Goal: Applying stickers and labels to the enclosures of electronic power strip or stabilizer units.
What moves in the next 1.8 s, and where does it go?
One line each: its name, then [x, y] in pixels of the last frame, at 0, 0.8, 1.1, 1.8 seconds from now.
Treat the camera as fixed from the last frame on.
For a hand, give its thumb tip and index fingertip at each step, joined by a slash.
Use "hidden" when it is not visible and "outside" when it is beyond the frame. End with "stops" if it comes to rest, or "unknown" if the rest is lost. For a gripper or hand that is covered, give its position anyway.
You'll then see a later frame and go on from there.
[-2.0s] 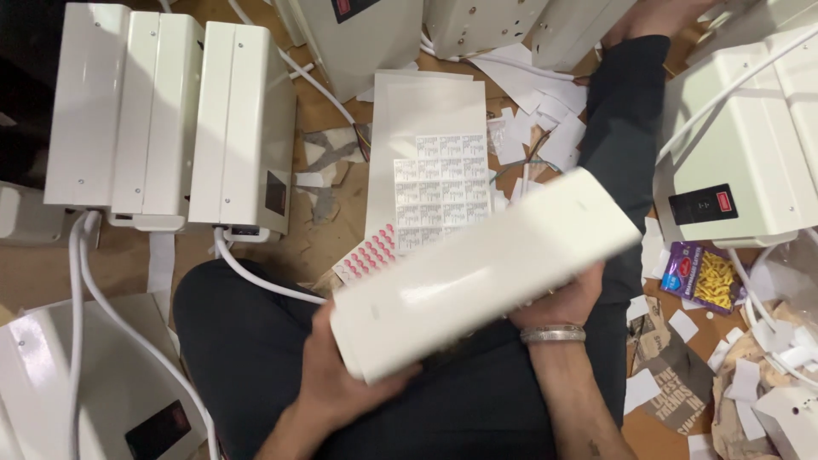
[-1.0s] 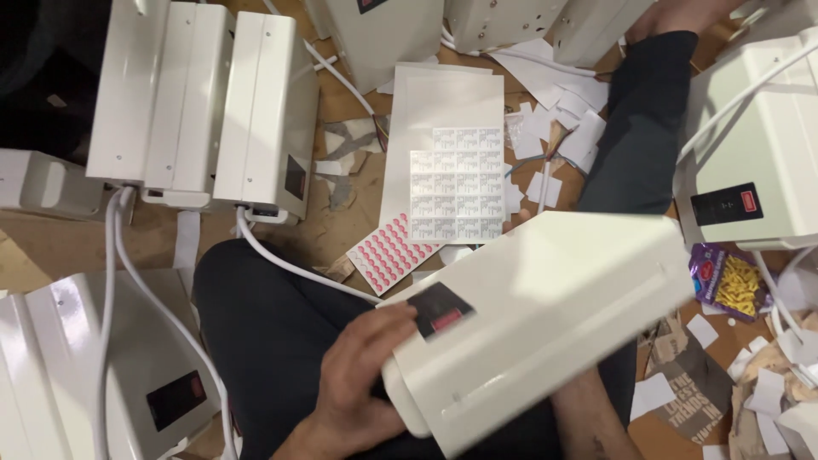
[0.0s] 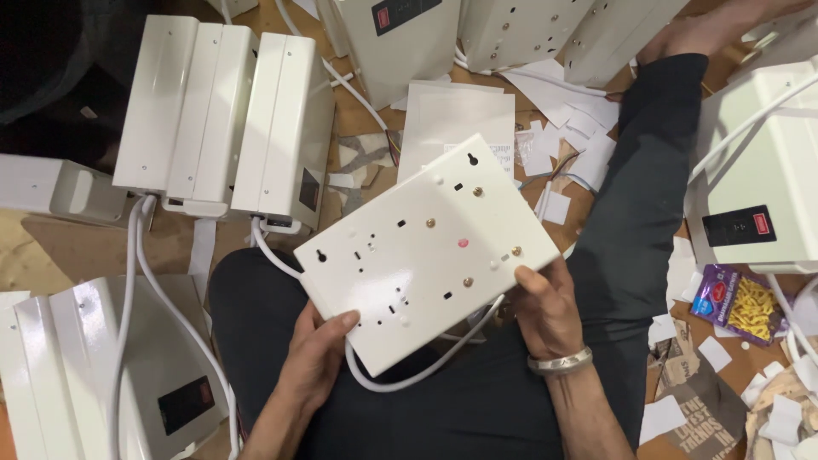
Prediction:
white stabilizer unit with black display and pink dot sticker: [426, 253] [436, 260] [409, 263] [22, 354]
left hand: [353, 311]/[349, 283] [348, 349]/[312, 274] [285, 352]/[271, 281] outside
right hand: [524, 270]/[522, 237] [535, 273]/[516, 230] [513, 273]/[501, 230] [355, 418]/[325, 351]

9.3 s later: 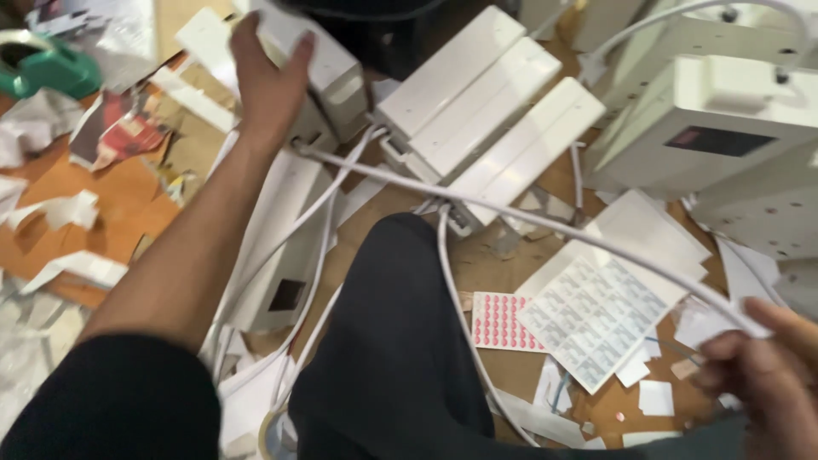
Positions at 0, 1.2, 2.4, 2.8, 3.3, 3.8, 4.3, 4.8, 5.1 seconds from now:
white stabilizer unit with black display and pink dot sticker: [243, 79] [382, 163] stops
white stabilizer unit with vent slots and cable: [709, 130] [709, 130] [723, 165] [733, 186] [610, 252] [593, 279] [555, 314] [581, 364] [568, 358]
left hand: [310, 56]/[270, 32] [129, 170]/[140, 161] [719, 161]/[749, 110] [706, 209]/[716, 160] [557, 315]/[579, 261] [539, 342]/[562, 275] [528, 242]/[545, 266] [578, 267]/[601, 272] [598, 255]/[604, 279]
right hand: [768, 348]/[760, 311] [488, 421]/[495, 365] [647, 398]/[634, 378] [622, 387]/[613, 371] [667, 296]/[623, 278] [587, 309]/[610, 304] [542, 378]/[639, 369] [523, 385]/[548, 373] [518, 386]/[542, 378]

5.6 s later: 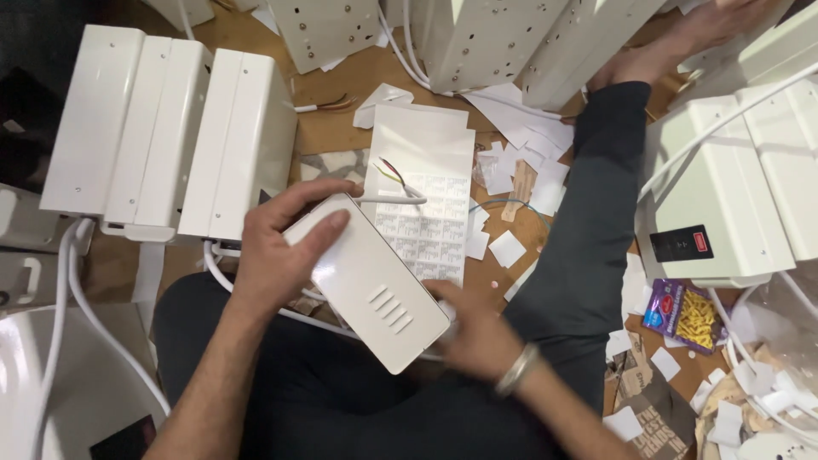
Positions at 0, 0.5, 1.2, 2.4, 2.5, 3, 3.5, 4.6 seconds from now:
sheet of silver printed labels: [424, 204] [424, 199] [481, 165] [430, 152] [430, 152] [435, 151] [426, 154] [415, 149]
left hand: [348, 221]/[350, 189] [342, 210]/[348, 185] [328, 152]/[351, 184] [368, 168]/[369, 154] [370, 168]/[368, 154] [368, 166]/[366, 155] [366, 164]/[364, 150] [351, 152]/[352, 147]
right hand: [424, 332]/[424, 285] [460, 185]/[476, 173] [563, 159]/[551, 143] [521, 158]/[534, 127] [522, 156]/[533, 130] [519, 152]/[529, 133] [510, 164]/[524, 131] [504, 167]/[507, 168]

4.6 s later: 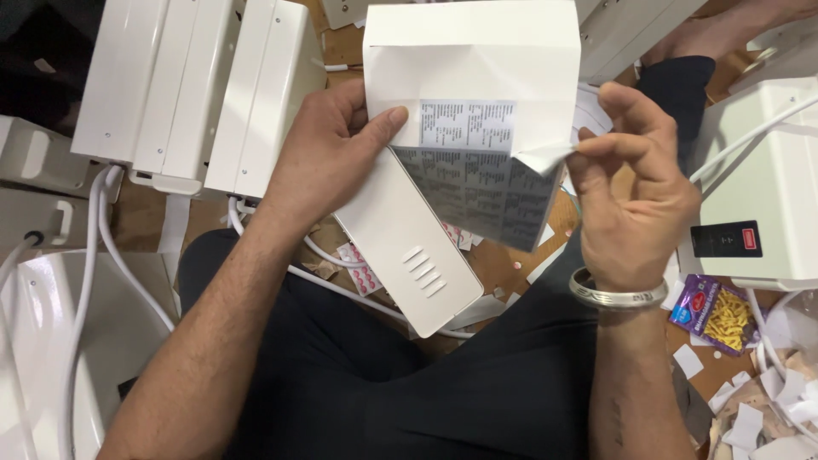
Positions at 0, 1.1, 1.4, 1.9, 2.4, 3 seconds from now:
sheet of silver printed labels: [470, 118] [442, 122] stops
small silver printed label: [542, 158] [415, 182] [428, 163] [430, 139] [436, 144] [429, 128]
left hand: [398, 115]/[398, 110] [396, 102]/[414, 135] [412, 151]/[405, 152] [414, 131]/[411, 129] [418, 124]/[410, 109] [411, 121]/[411, 118]
right hand: [565, 147]/[570, 149] [430, 171]/[451, 134] [439, 152]/[462, 116] [432, 170]/[434, 143] [464, 151]/[456, 148] [437, 154]/[433, 138]

